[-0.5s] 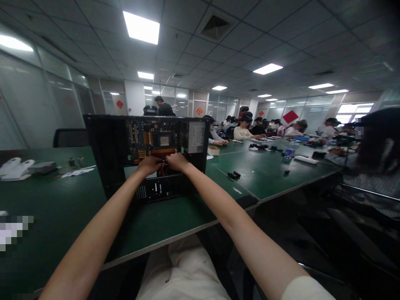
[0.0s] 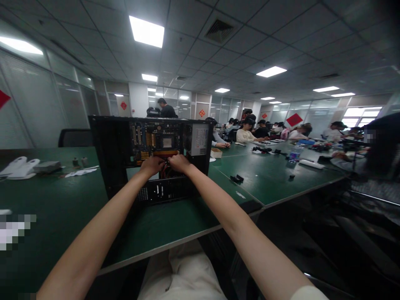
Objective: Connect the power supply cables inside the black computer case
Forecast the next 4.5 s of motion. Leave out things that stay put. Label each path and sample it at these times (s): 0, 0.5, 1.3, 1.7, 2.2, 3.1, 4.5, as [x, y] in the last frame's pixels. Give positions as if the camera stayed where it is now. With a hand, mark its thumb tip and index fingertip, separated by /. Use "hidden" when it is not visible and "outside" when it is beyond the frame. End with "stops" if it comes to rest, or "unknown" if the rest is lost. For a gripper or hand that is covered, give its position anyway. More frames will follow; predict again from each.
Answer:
left hand: [164, 163]/[164, 163] [163, 163]/[163, 165] [163, 163]/[161, 165] [162, 162]/[163, 165] [152, 177]/[145, 184] [152, 183]/[142, 184] [152, 181]/[147, 182]
right hand: [172, 163]/[171, 162] [173, 163]/[171, 163] [175, 164]/[172, 164] [174, 163]/[172, 163] [178, 179]/[183, 178] [179, 180]/[188, 179] [187, 178]/[194, 177]

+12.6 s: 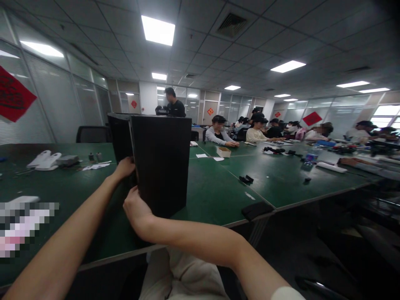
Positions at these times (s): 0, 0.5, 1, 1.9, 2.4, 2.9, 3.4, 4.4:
black computer case: [151, 167] [158, 160] [170, 153] [174, 152] [173, 152] [169, 153] stops
right hand: [128, 202]/[133, 196] [162, 197]/[170, 186] [196, 173]/[195, 170] [195, 172]/[200, 168] [194, 177]/[198, 169] [193, 178]/[195, 169] [191, 177]/[195, 169] [190, 175]/[195, 172]

